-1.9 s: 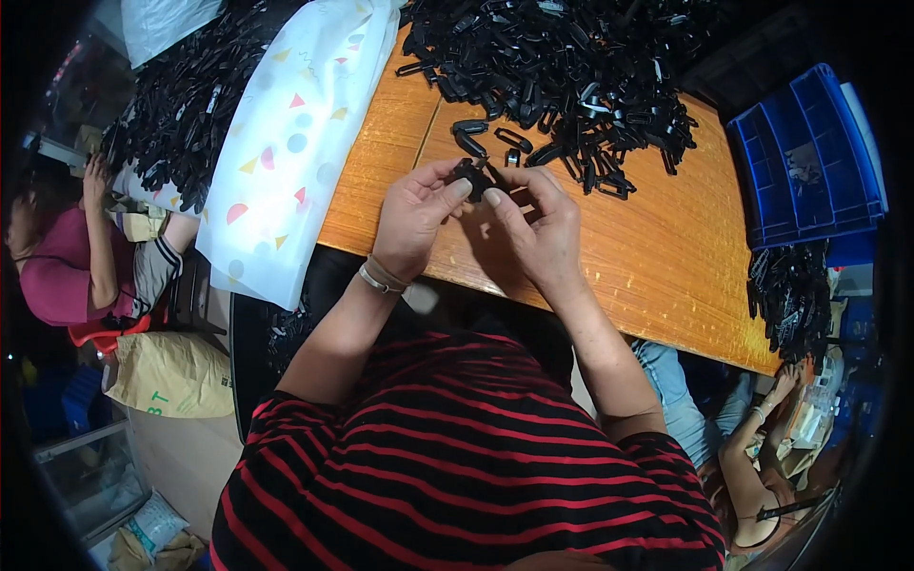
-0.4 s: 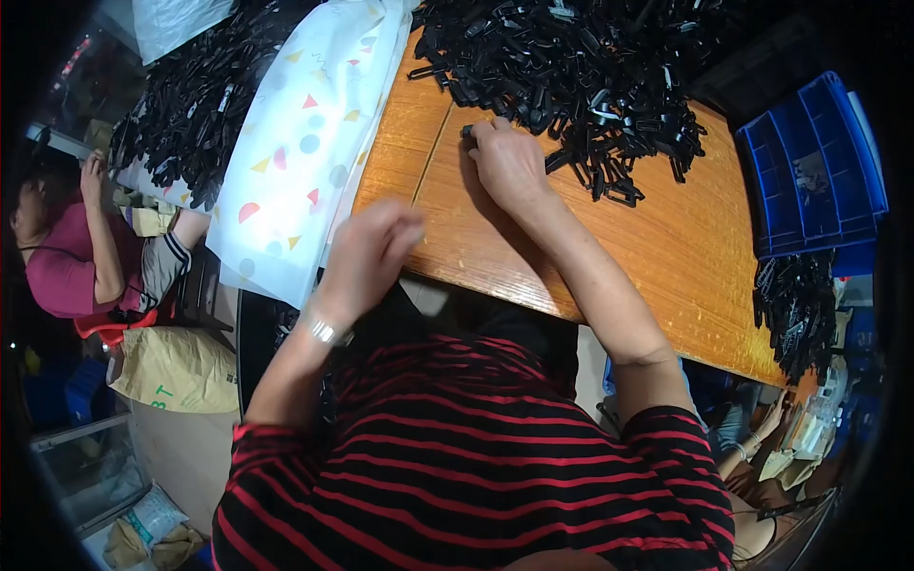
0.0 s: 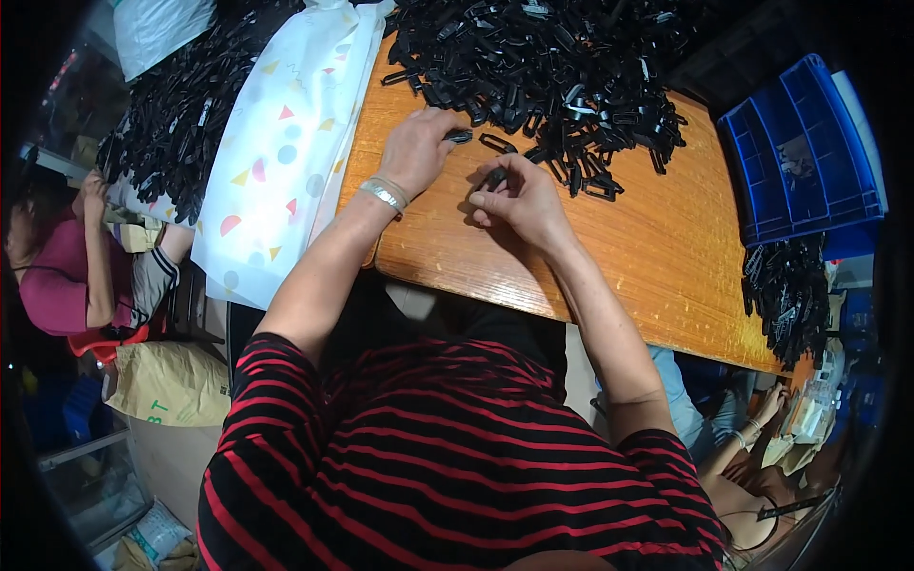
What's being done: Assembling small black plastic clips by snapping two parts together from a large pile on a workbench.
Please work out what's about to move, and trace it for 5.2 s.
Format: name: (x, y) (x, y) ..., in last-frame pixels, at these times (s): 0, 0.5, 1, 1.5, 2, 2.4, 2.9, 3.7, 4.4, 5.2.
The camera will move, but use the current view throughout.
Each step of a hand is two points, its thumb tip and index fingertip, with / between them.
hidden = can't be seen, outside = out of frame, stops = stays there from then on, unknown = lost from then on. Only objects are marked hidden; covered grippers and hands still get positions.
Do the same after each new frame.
black clip lever: (458, 136) (449, 171) (446, 169) (444, 188) (403, 244) hidden hidden hidden hidden hidden
black slotted clip frame: (493, 178) (473, 171) (463, 173) (454, 196) (407, 248) hidden hidden hidden hidden hidden
black slotted clip frame: (499, 170) (499, 170) (499, 170) (499, 170) (499, 170) (502, 170) (516, 190) (495, 212) (480, 166) (454, 224)
black clip lever: hidden hidden hidden hidden hidden hidden hidden (432, 128) (463, 162) (450, 221)
left hand: (449, 144)/(460, 122) (452, 182)/(463, 162) (443, 177)/(449, 158) (446, 198)/(454, 177) (390, 224)/(411, 238) (355, 319)/(356, 303) (435, 109)/(447, 77) (418, 129)/(432, 115) (454, 167)/(466, 151) (440, 195)/(460, 210)
right hand: (476, 189)/(482, 171) (465, 176)/(476, 162) (467, 188)/(470, 171) (452, 213)/(463, 190) (391, 266)/(396, 217) (488, 180)/(501, 166) (501, 195)/(505, 173) (502, 222)/(505, 204) (479, 186)/(488, 165) (433, 242)/(450, 192)

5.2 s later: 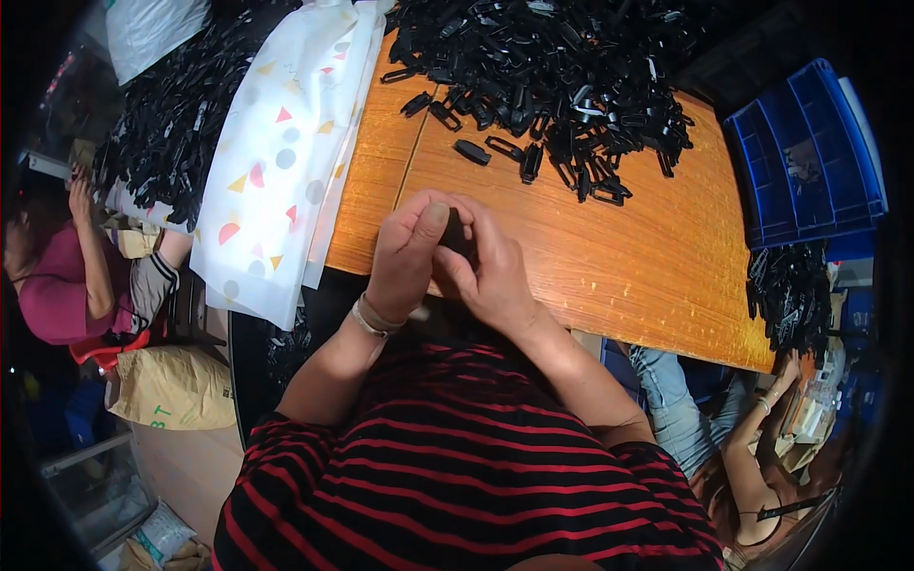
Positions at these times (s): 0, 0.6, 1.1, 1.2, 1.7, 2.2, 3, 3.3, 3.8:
black slotted clip frame: (531, 163) (531, 164) (512, 200) (510, 201) (485, 208) (497, 188) (485, 212) (468, 229) hidden
black clip lever: hidden hidden (496, 198) (496, 198) (471, 189) (473, 194) (472, 198) (464, 221) hidden
left hand: (442, 202)/(463, 216) (469, 170)/(469, 180) (495, 188)/(509, 170) (492, 197)/(509, 182) (472, 194)/(480, 183) (470, 192)/(474, 181) (474, 201)/(485, 186) (459, 188)/(480, 215) (315, 322)/(307, 322)
right hand: (436, 249)/(453, 197) (540, 161)/(532, 147) (505, 213)/(496, 200) (504, 224)/(493, 219) (489, 216)/(474, 223) (486, 208)/(496, 190) (471, 227)/(493, 198) (443, 240)/(468, 193) (543, 193)/(552, 177)

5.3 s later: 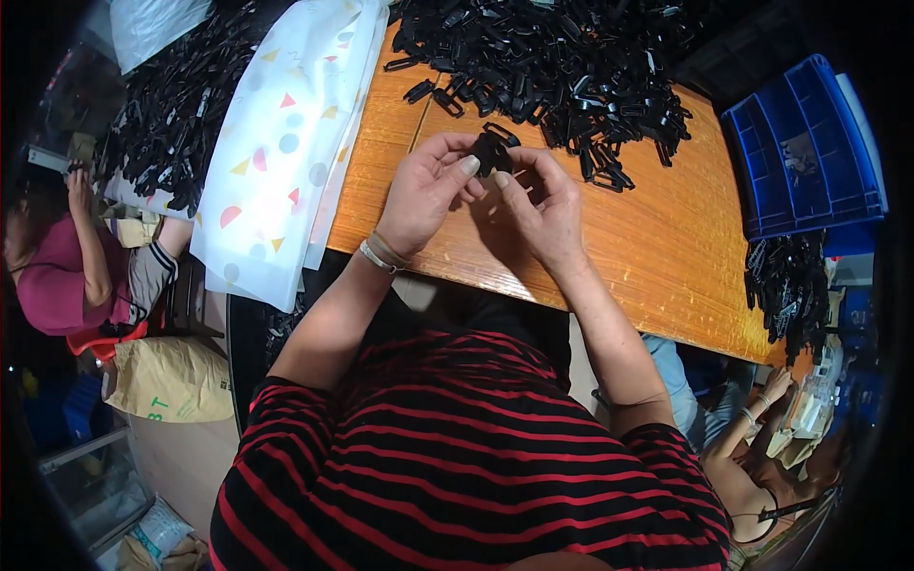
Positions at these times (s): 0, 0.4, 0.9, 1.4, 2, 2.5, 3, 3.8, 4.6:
black clip lever: (483, 153) (476, 162) (478, 170) (470, 205) hidden hidden hidden hidden hidden
black slotted clip frame: (501, 158) (492, 171) (492, 181) (474, 211) hidden hidden hidden hidden hidden
black slotted clip frame: (501, 134) (501, 134) (501, 134) (501, 134) (501, 134) (495, 150) (483, 135) (483, 150) (454, 193)
black clip lever: (418, 91) (418, 91) (418, 91) (418, 91) (418, 91) (418, 90) (468, 160) (455, 150) (450, 186)
left hand: (471, 158)/(479, 144) (472, 173)/(479, 149) (472, 179)/(481, 156) (468, 175)/(483, 198) (440, 134)/(450, 155) (420, 96)/(405, 89) (463, 158)/(467, 150) (461, 159)/(462, 139) (444, 159)/(467, 177)
right hand: (501, 176)/(505, 156) (493, 190)/(500, 173) (489, 194)/(498, 177) (457, 221)/(474, 182) (461, 202)/(470, 166) (498, 155)/(511, 145) (481, 146)/(491, 133) (481, 164)/(488, 147) (444, 203)/(466, 162)

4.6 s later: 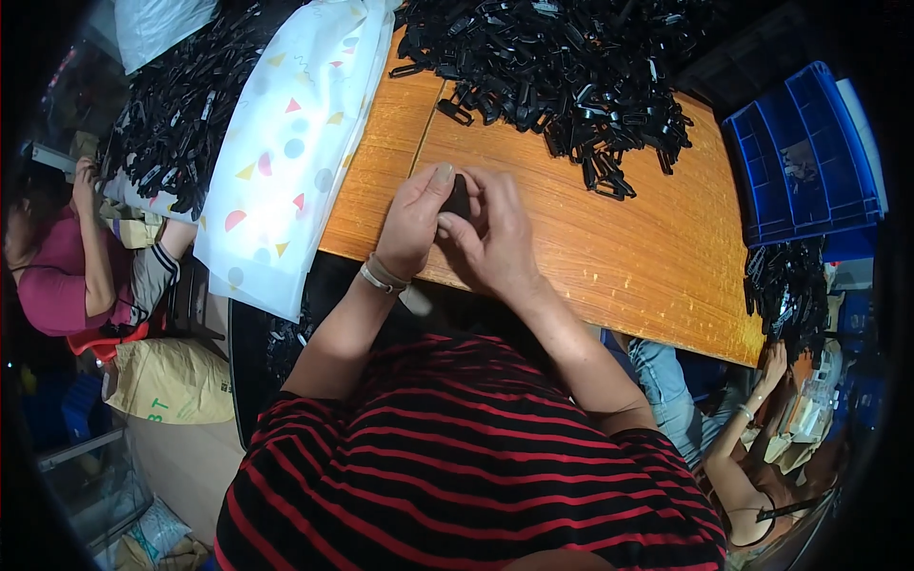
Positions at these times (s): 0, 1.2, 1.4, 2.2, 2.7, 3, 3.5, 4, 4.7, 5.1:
black clip lever: hidden (452, 134) (463, 133) (474, 140) (489, 152) (475, 174) hidden hidden hidden hidden
black slotted clip frame: hidden (491, 159) (504, 169) (511, 161) (502, 161) (486, 186) hidden hidden hidden hidden
black slotted clip frame: hidden (415, 154) (415, 154) (415, 154) (415, 154) (415, 154) (415, 154) (399, 160) (480, 204) (493, 206)
left hand: (449, 166)/(472, 184) (428, 190)/(430, 178) (456, 132)/(459, 115) (467, 152)/(468, 134) (484, 165)/(488, 146) (476, 178)/(487, 165) (361, 248)/(371, 268) (392, 195)/(393, 187) (448, 107)/(447, 83) (418, 131)/(422, 118)
right hand: (449, 210)/(470, 170) (495, 178)/(488, 168) (507, 189)/(499, 176) (510, 176)/(517, 164) (500, 176)/(507, 160) (476, 200)/(497, 170) (400, 258)/(404, 226) (415, 175)/(410, 155) (471, 208)/(475, 196) (497, 216)/(498, 201)

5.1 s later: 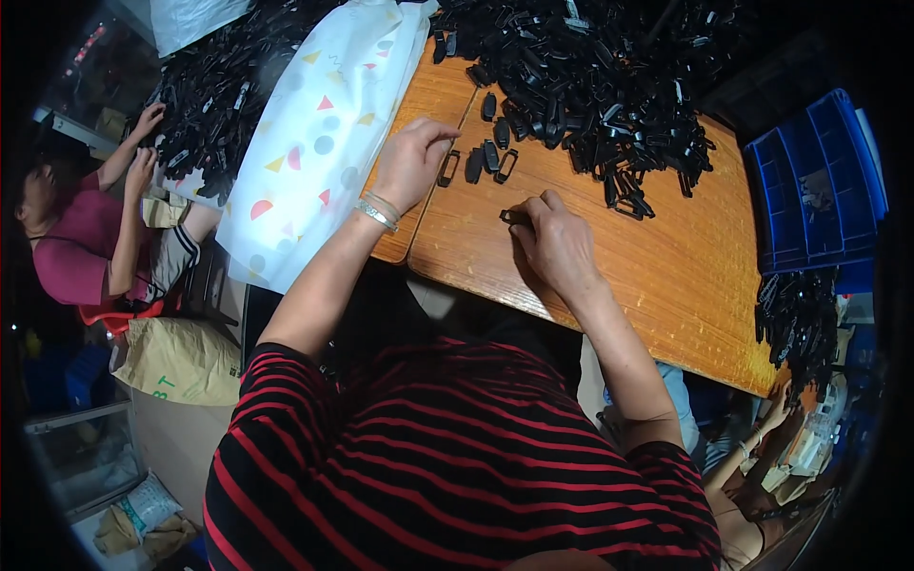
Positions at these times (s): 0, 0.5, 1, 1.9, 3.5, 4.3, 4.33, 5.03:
black slotted clip frame: (516, 217) (517, 224) (521, 218) (529, 184) hidden hidden hidden hidden
black clip lever: (474, 166) (483, 168) (488, 176) (511, 175) hidden hidden hidden hidden
black slotted clip frame: (448, 167) hidden hidden hidden (458, 180) (545, 220) (546, 221) (526, 189)
black clip lever: (490, 156) (490, 156) (490, 156) (490, 156) (490, 156) (487, 171) (487, 173) (514, 181)
left hand: (447, 138)/(452, 126) (480, 167)/(474, 160) (485, 183)/(476, 175) (507, 187)/(511, 166) (448, 183)/(453, 176) (483, 160)/(481, 152) (483, 162)/(481, 154) (507, 191)/(513, 168)
right hand: (519, 228)/(521, 213) (517, 232)/(521, 218) (520, 228)/(529, 213) (523, 199)/(531, 181) (462, 189)/(460, 177) (548, 228)/(554, 215) (549, 229)/(554, 216) (523, 203)/(532, 186)

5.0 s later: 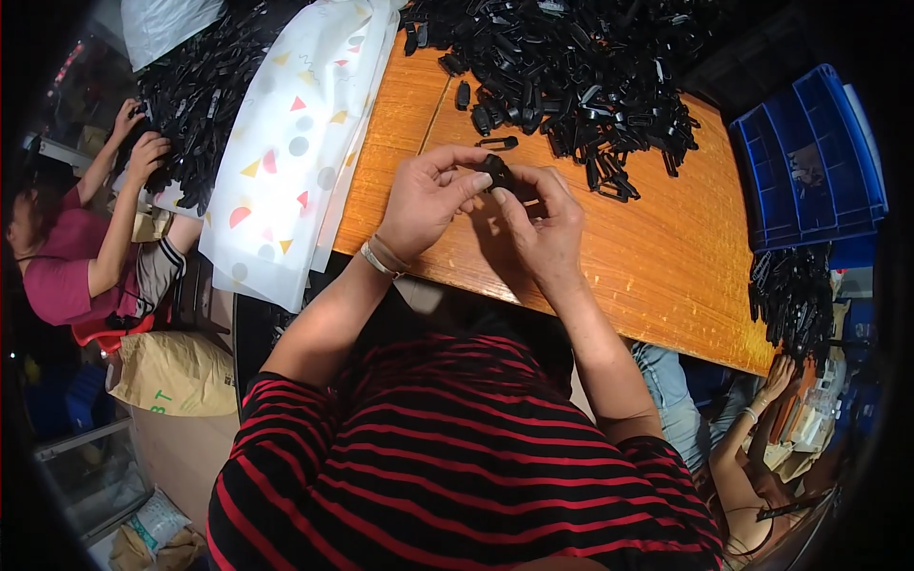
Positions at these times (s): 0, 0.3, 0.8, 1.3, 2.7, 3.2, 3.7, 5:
black slotted clip frame: (504, 176) (489, 194) (421, 247) hidden hidden hidden hidden hidden
black clip lever: (490, 168) (478, 184) (417, 242) hidden hidden hidden hidden hidden
black slotted clip frame: (497, 143) (497, 143) (497, 143) (493, 143) (514, 146) (501, 175) (480, 188) hidden
black clip lever: hidden hidden hidden hidden (491, 143) (488, 162) (476, 184) hidden
black clip lever: (463, 94) (463, 94) (463, 94) (463, 94) (463, 94) (463, 94) (463, 94) (474, 134)
left hand: (484, 179)/(489, 156) (476, 200)/(480, 175) (405, 217)/(426, 237) (377, 306)/(369, 306) (487, 150)/(490, 138) (487, 167)/(497, 153) (475, 148)/(488, 176) (470, 149)/(473, 140)
right hand: (501, 190)/(509, 172) (487, 207)/(495, 186) (403, 264)/(419, 227) (492, 155)/(492, 138) (512, 166)/(522, 153) (492, 187)/(503, 171) (458, 199)/(481, 166) (490, 146)/(493, 132)

